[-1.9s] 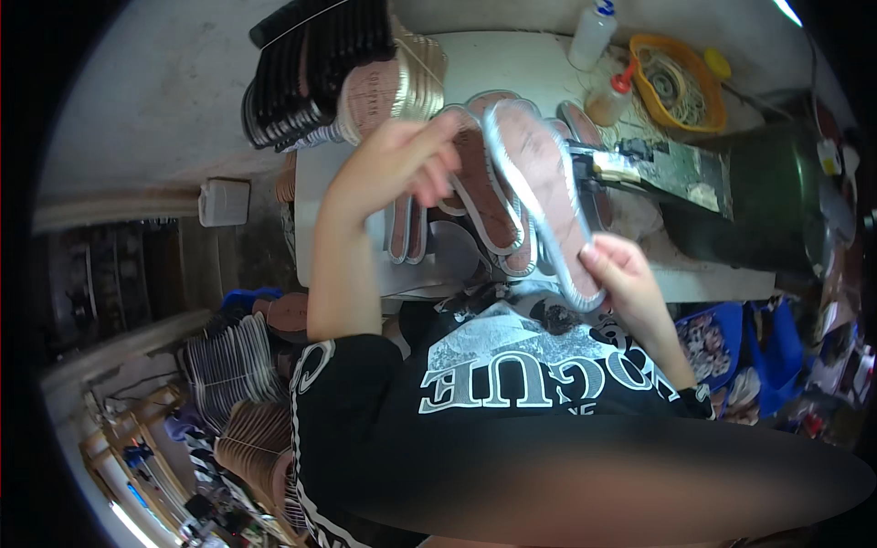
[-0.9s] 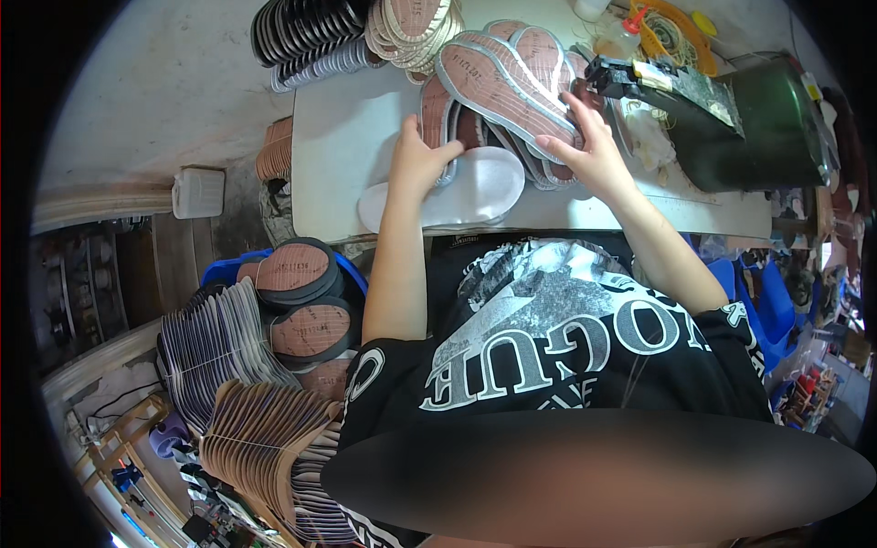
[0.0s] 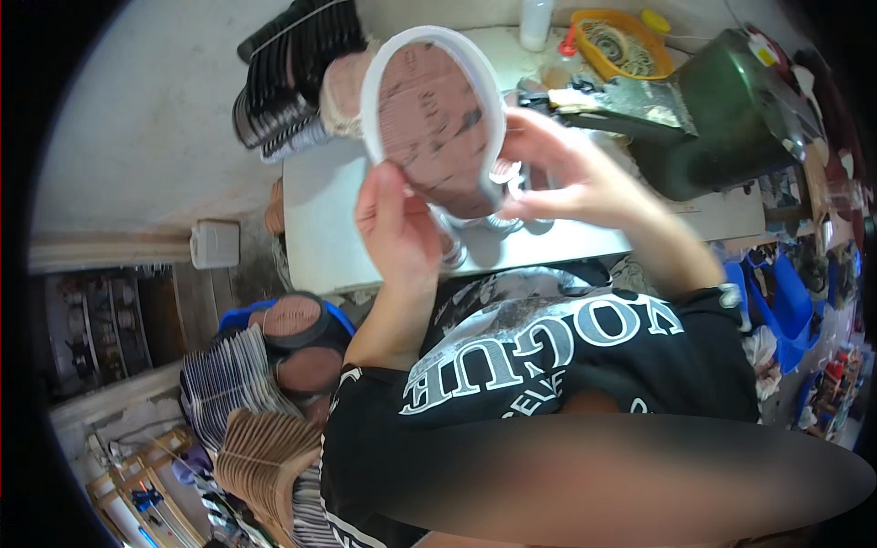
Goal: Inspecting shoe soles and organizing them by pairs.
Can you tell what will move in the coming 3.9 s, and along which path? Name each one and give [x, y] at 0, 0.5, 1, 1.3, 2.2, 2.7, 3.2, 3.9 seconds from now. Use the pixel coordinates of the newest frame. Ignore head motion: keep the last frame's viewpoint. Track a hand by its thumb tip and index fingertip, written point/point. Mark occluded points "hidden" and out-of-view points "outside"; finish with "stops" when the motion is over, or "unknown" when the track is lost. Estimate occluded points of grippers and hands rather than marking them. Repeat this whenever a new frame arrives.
pink insole with white-silver edging: [436, 130] [584, 155] [558, 129] [554, 132] [553, 80] [540, 82] [522, 101] [514, 120]
left hand: [386, 177]/[401, 168] [541, 92]/[561, 90] [534, 82]/[525, 73] [521, 70]/[519, 70] [543, 57]/[538, 34] [528, 94]/[506, 81] [535, 101]/[513, 108] [527, 81]/[518, 100]
right hand: [517, 186]/[494, 117] [575, 174]/[548, 154] [567, 144]/[555, 154] [586, 108]/[560, 129] [565, 115]/[538, 122] [571, 100]/[537, 124] [577, 96]/[543, 120] [550, 80]/[529, 97]

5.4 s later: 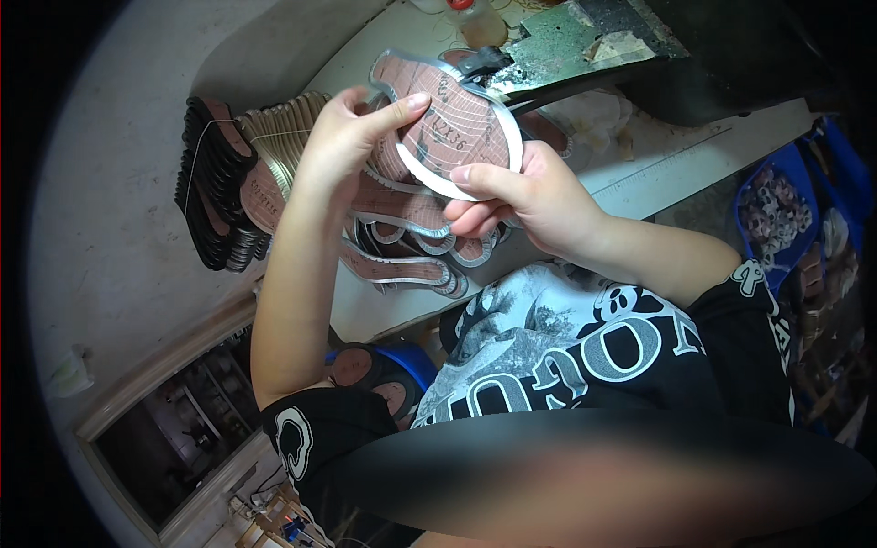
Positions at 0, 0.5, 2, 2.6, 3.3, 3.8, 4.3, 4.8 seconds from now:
pink insole with white-silver edging: [438, 121] [438, 118] [478, 158] [393, 216] [408, 242] [403, 243] [399, 240] [439, 220]
pile of silver-trimmed insoles: [411, 233] [411, 233] [411, 233] [411, 233] [411, 233] [378, 298] [368, 309] [416, 230]
left hand: [421, 100]/[401, 97] [426, 103]/[419, 88] [442, 115]/[419, 149] [370, 180]/[409, 152] [347, 238]/[370, 219] [387, 238]/[359, 252] [389, 234]/[361, 249] [404, 216]/[378, 226]
right hand: [463, 175]/[448, 183] [473, 125]/[446, 158] [535, 201]/[525, 222] [472, 291]/[477, 290] [474, 225]/[461, 211] [454, 270]/[405, 248] [442, 305]/[397, 262] [470, 172]/[458, 125]

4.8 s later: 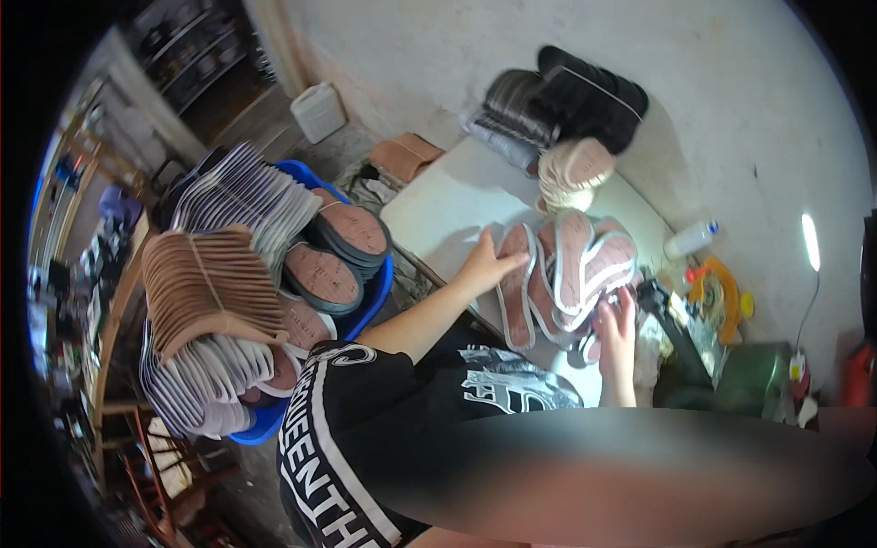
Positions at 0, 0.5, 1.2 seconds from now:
pink insole with white-silver edging: [515, 285] [506, 270] [533, 286]
left hand: [523, 257]/[486, 229] [518, 236]/[485, 209] [563, 267]/[526, 227]
right hand: [601, 308]/[616, 289] [568, 305]/[605, 277] [584, 307]/[606, 283]

